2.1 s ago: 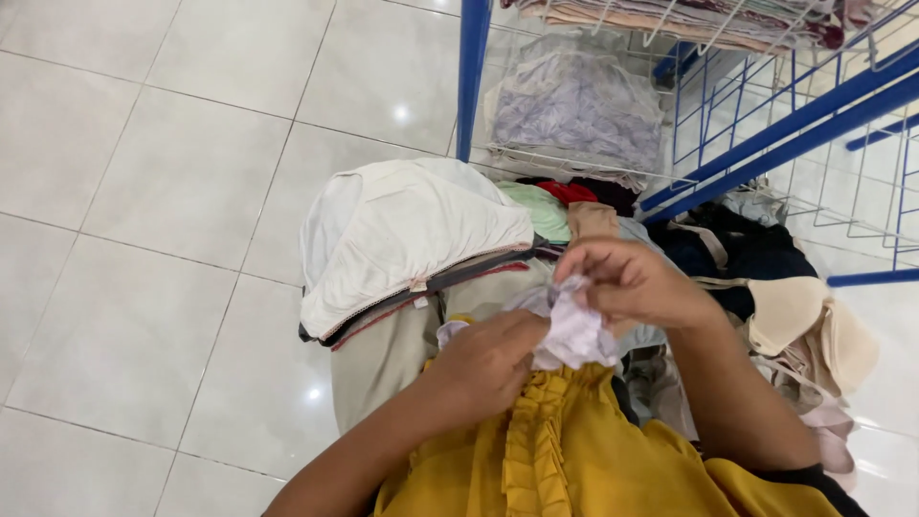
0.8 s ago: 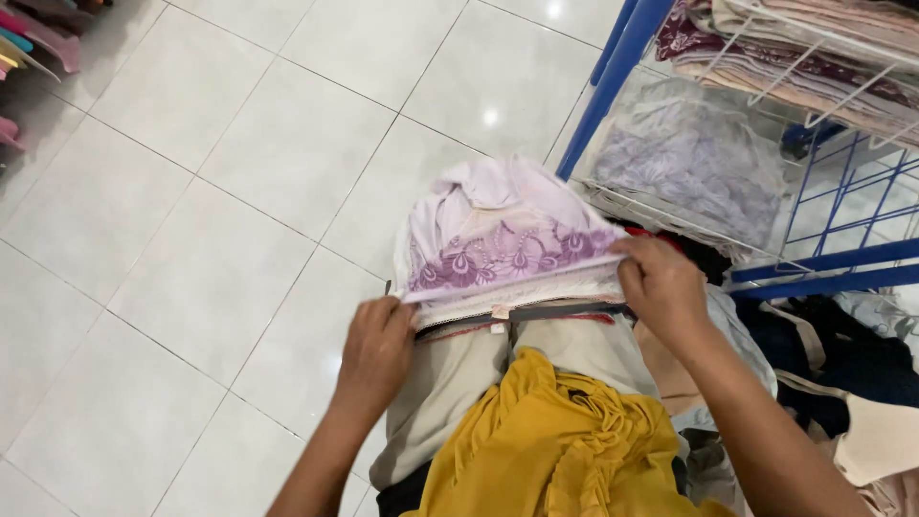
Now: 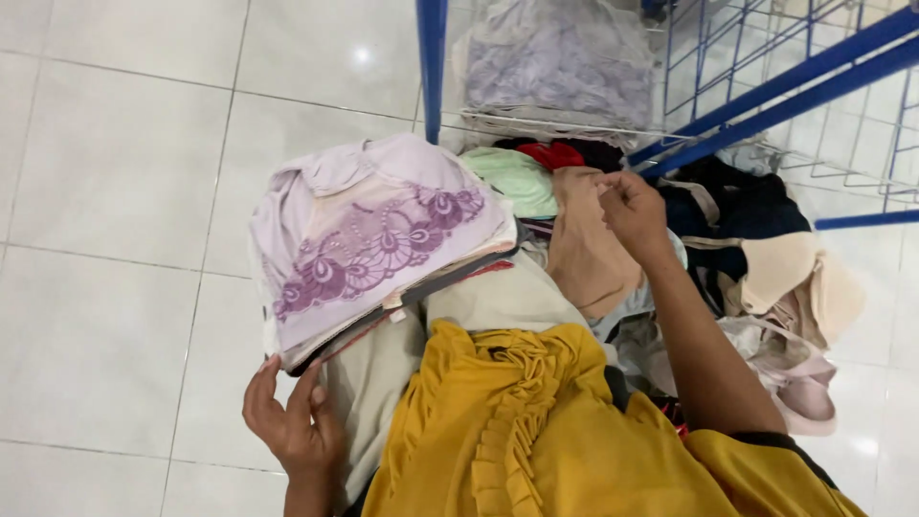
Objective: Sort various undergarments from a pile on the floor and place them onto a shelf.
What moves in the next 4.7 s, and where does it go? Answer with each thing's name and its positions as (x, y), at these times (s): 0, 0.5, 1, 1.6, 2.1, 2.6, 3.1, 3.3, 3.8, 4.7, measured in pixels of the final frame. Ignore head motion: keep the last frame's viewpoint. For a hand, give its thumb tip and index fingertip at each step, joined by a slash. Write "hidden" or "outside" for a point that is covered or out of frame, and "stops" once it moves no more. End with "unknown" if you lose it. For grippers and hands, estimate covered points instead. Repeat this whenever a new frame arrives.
tan seamless panties: (589, 247) (607, 240) (648, 244) (529, 278) (533, 355) (421, 400) (274, 210) (330, 233) (353, 262) (382, 245)
left hand: (315, 384)/(313, 363) (337, 374)/(339, 361) (378, 361)/(385, 341) (507, 342)/(476, 274) (510, 354)/(526, 309) (361, 405)/(329, 355) (119, 274)/(59, 269) (286, 332)/(259, 323) (251, 345)/(250, 332) (271, 380)/(262, 366)
right hand: (603, 191)/(598, 185) (560, 252)/(568, 246) (672, 238)/(645, 211) (504, 307)/(493, 277) (545, 321)/(519, 289) (614, 249)/(587, 221) (601, 50)/(607, 42) (537, 191)/(531, 178) (540, 216)/(536, 203) (562, 220)/(565, 212)

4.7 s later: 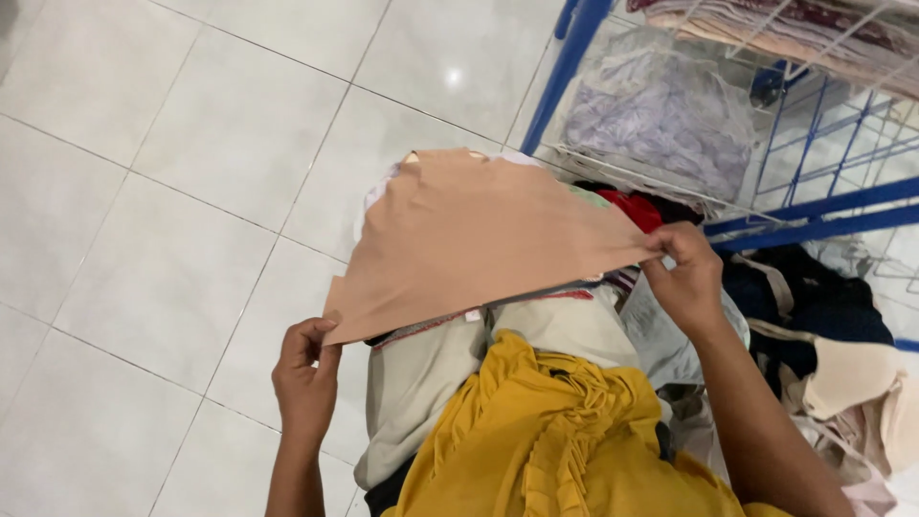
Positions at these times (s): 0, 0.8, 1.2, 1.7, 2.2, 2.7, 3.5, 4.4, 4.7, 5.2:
grey panties with white lace: (668, 330) (676, 321) (679, 323) (843, 260) (837, 291) (839, 266) (702, 155) (757, 140) (755, 165) (535, 78)
left hand: (334, 341)/(329, 326) (292, 343)/(273, 327) (320, 303)/(313, 282) (697, 306)/(741, 267) (837, 320)/(866, 254) (696, 218)/(679, 203) (631, 91)/(635, 82) (644, 118)/(647, 118) (614, 95)/(619, 85) (318, 157)/(329, 143)
right hand: (646, 253)/(653, 245) (637, 252)/(626, 231) (700, 265)/(709, 257) (897, 285)/outside (871, 291)/(880, 275) outside (829, 134)/(841, 125) (845, 190)/(850, 179) outside/(909, 163) (705, 133)/(703, 114)

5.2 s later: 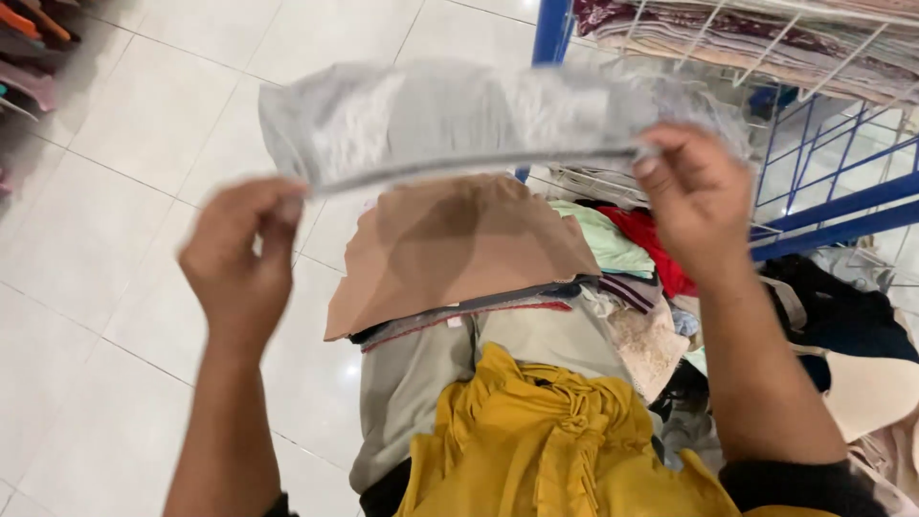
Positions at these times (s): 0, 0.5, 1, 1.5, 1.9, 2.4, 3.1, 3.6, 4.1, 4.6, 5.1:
grey panties with white lace: (467, 122) (446, 229) (424, 244) stops
pale peach lace panties: (646, 345) (646, 345) (638, 332) (661, 317) (748, 291) (781, 292) (667, 310) (832, 292) (779, 310) (704, 173) (635, 160)
left hand: (285, 199)/(291, 188) (344, 315)/(350, 308) (338, 343)/(335, 319) (322, 341)/(323, 326) (433, 313)/(447, 301) (647, 234)/(657, 217) (614, 318)/(637, 296) (637, 236)/(666, 209) (608, 261)/(614, 239) (625, 85)/(635, 74) (548, 169)/(563, 149)
right hand: (641, 159)/(637, 142) (591, 248)/(583, 234) (643, 354)/(693, 344) (700, 321)/(694, 324) (837, 288)/(775, 257) (915, 306)/(870, 293) (718, 353)/(687, 339) outside (882, 354)/(892, 330) (870, 160)/(878, 144) (698, 195)/(711, 188)

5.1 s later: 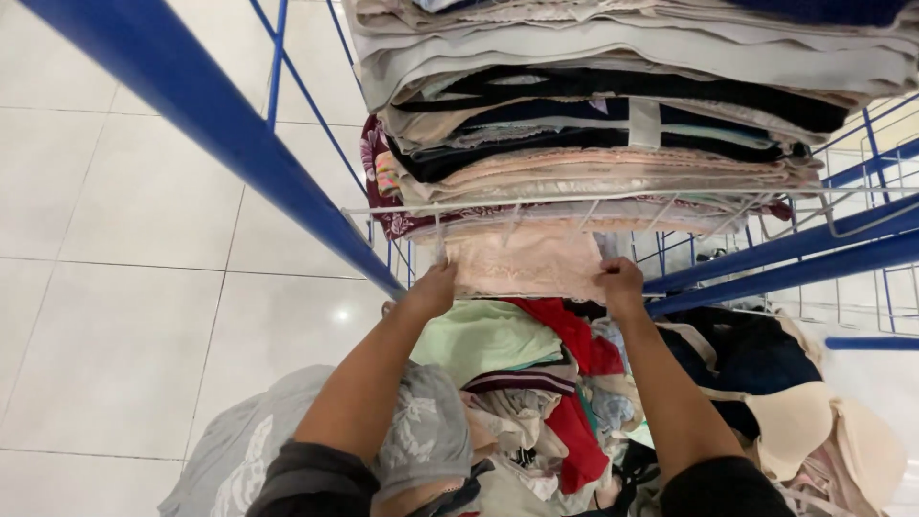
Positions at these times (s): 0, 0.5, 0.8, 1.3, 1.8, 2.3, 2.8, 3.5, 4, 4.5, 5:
tan seamless panties: (416, 498) (416, 498) (416, 498) (416, 498) (416, 498) (416, 498) outside outside outside outside outside
grey panties with white lace: (352, 431) (352, 431) (352, 431) (352, 431) (352, 431) (352, 431) (312, 427) (257, 457) (176, 417) (305, 453) (305, 452)
pale peach lace panties: (524, 261) (532, 265) (531, 269) (531, 275) (524, 221) stops
left hand: (444, 287)/(454, 261) (464, 267)/(468, 256) (460, 247)/(460, 228) (469, 288)/(463, 280) (479, 259)/(476, 250) (211, 510)/(185, 478) outside outside outside outside outside
right hand: (594, 271)/(603, 262) (591, 244)/(602, 224) (603, 242)/(613, 227) (607, 267)/(611, 263) (503, 318)/(503, 312) (405, 416)/(413, 349) (403, 516)/(343, 467) (356, 429)/(314, 431) (290, 362)/(270, 360) (419, 459)/(405, 451) (517, 397)/(521, 377)

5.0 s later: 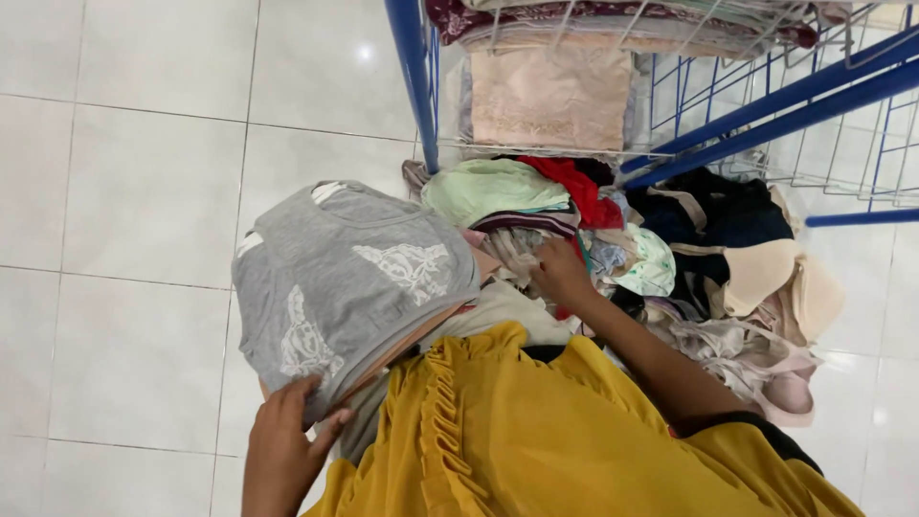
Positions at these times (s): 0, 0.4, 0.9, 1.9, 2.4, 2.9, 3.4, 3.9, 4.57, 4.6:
mint green panties: (491, 191) (491, 191) (501, 194) (528, 210) (527, 207) (517, 208) (516, 207) (549, 225) (418, 359) (432, 384)
left hand: (347, 412)/(313, 380) (347, 327)/(324, 302) (353, 319)/(334, 294) (351, 320)/(339, 299) (349, 321)/(339, 302) (350, 322)/(340, 302) (343, 326)/(333, 308) (350, 322)/(338, 303) (465, 350)/(473, 309) (472, 361)/(484, 320)
right hand: (529, 268)/(534, 251) (563, 209)/(554, 194) (560, 227)/(567, 224) (584, 262)/(584, 257) (508, 254)/(518, 231) (524, 225)/(530, 208) (549, 199)/(552, 208) (602, 174)/(570, 171) (452, 382)/(391, 327) (455, 401)/(385, 341)

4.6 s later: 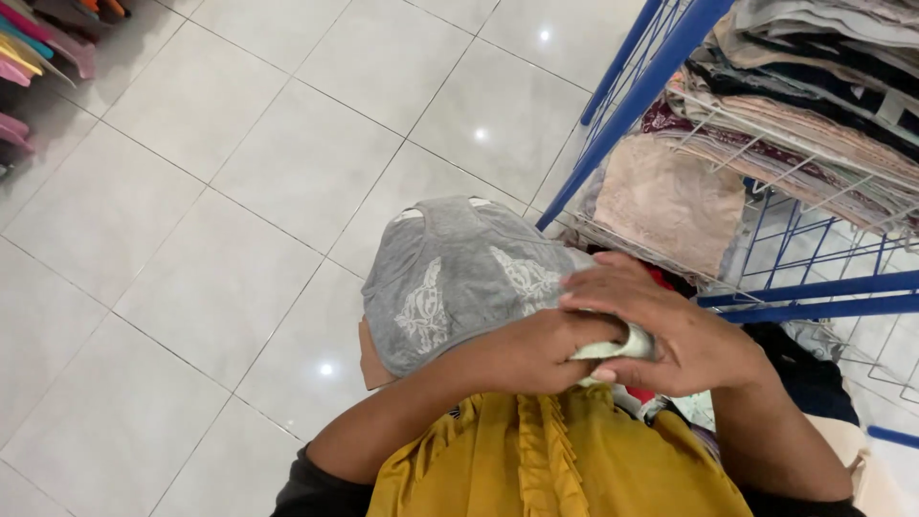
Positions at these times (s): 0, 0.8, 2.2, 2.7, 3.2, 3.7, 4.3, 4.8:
mint green panties: (610, 342) (504, 181) (483, 231) (479, 295) (448, 275) (444, 286) stops
striped panties with teal trim: (618, 287) (618, 287) (618, 287) (618, 287) (618, 287) (618, 287) (624, 278) (694, 292)
left hand: (599, 361)/(616, 335) (356, 231)/(365, 207) (373, 329)/(376, 317) (394, 392)/(400, 381) (460, 308)/(447, 273) (467, 306)/(456, 262) (465, 301)/(456, 261) (464, 301)/(455, 268)
right hand: (594, 377)/(565, 303) (663, 155)/(672, 176) (613, 239)/(604, 230) (608, 334)/(597, 319) (508, 275)/(523, 239) (551, 289)/(566, 268) (634, 302)/(626, 299) (725, 257)/(698, 256)

